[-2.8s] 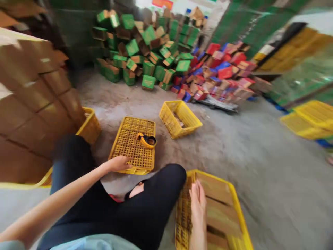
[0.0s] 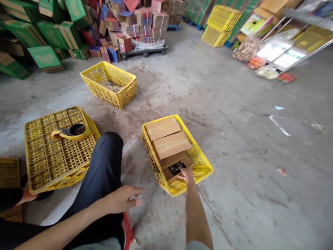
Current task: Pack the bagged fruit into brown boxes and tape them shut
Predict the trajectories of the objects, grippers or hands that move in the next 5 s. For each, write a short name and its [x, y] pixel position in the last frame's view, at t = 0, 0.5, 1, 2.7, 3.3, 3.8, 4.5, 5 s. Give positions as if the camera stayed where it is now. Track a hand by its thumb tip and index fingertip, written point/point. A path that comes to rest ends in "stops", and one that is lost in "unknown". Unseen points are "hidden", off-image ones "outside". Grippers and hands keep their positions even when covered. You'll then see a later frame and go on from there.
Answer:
brown cardboard box: [177, 169] [184, 175] [128, 222] [24, 152] [23, 155] [23, 155] [10, 157] [10, 156]
left hand: [140, 202]/[146, 192] [134, 203]/[140, 192] [127, 196]/[136, 181] [42, 156]/[16, 152] [46, 159]/[11, 146] [40, 158]/[13, 139] [19, 159]/outside [12, 157]/[9, 143]
right hand: [177, 166]/[180, 166] [201, 176]/[202, 175] [209, 174]/[214, 165] [64, 116]/[75, 116] [63, 129]/[73, 118] [72, 140]/[76, 121] [68, 135]/[78, 114] [69, 132]/[77, 114]

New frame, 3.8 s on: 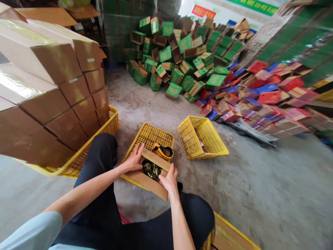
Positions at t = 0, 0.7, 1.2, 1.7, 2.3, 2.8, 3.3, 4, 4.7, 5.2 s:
left hand: [140, 166]/[143, 144] [139, 162]/[137, 141] [139, 160]/[140, 144] unknown
right hand: [161, 175]/[173, 163] [166, 173]/[183, 165] [169, 173]/[180, 162] [174, 171]/[178, 162] [176, 170]/[186, 166] [177, 167]/[175, 168] [176, 171]/[176, 166] [166, 165]/[172, 161] [164, 168]/[163, 162] [165, 173]/[161, 170]

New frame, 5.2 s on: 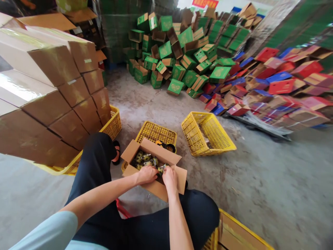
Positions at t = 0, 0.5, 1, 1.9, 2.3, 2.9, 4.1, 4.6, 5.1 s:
bagged yellow-green fruit: [161, 170] [161, 169] [166, 174] [170, 172] [170, 171] [170, 169] hidden [164, 167] [164, 167]
right hand: [167, 170]/[164, 167] [166, 168]/[163, 168] [174, 168]/[169, 170] [177, 169]/[173, 169] [158, 167]/[159, 167] [176, 167]/[174, 169] unknown

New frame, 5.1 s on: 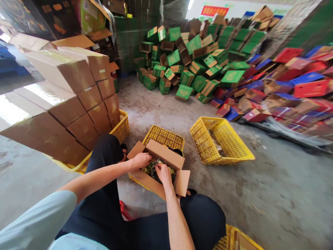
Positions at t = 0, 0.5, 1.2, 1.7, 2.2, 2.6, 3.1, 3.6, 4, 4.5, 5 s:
bagged yellow-green fruit: [170, 172] [170, 172] [167, 169] [167, 170] [167, 171] [165, 173] [166, 174] [166, 177] stops
bagged yellow-green fruit: hidden [147, 170] [143, 166] [151, 167] [152, 164] [151, 163] [150, 163] [151, 164] [158, 165] [157, 164] [157, 167]
right hand: [157, 166]/[154, 166] [178, 166]/[177, 170] [172, 163]/[170, 169] [172, 164]/[172, 174] [171, 164]/[170, 173] [170, 163]/[167, 169] [173, 163]/[171, 166] [158, 166]/[156, 165] [167, 164]/[164, 162] [166, 165]/[165, 163] [172, 170]/[170, 166]

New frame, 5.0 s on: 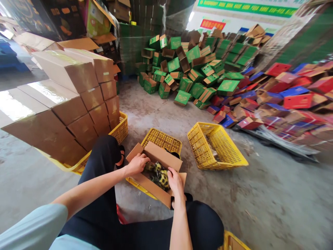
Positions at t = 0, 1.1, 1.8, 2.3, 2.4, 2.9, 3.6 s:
left hand: [143, 165]/[149, 163] [158, 186]/[159, 175] unknown
right hand: [169, 171]/[167, 168] [171, 167]/[168, 165] [173, 165]/[165, 165] unknown

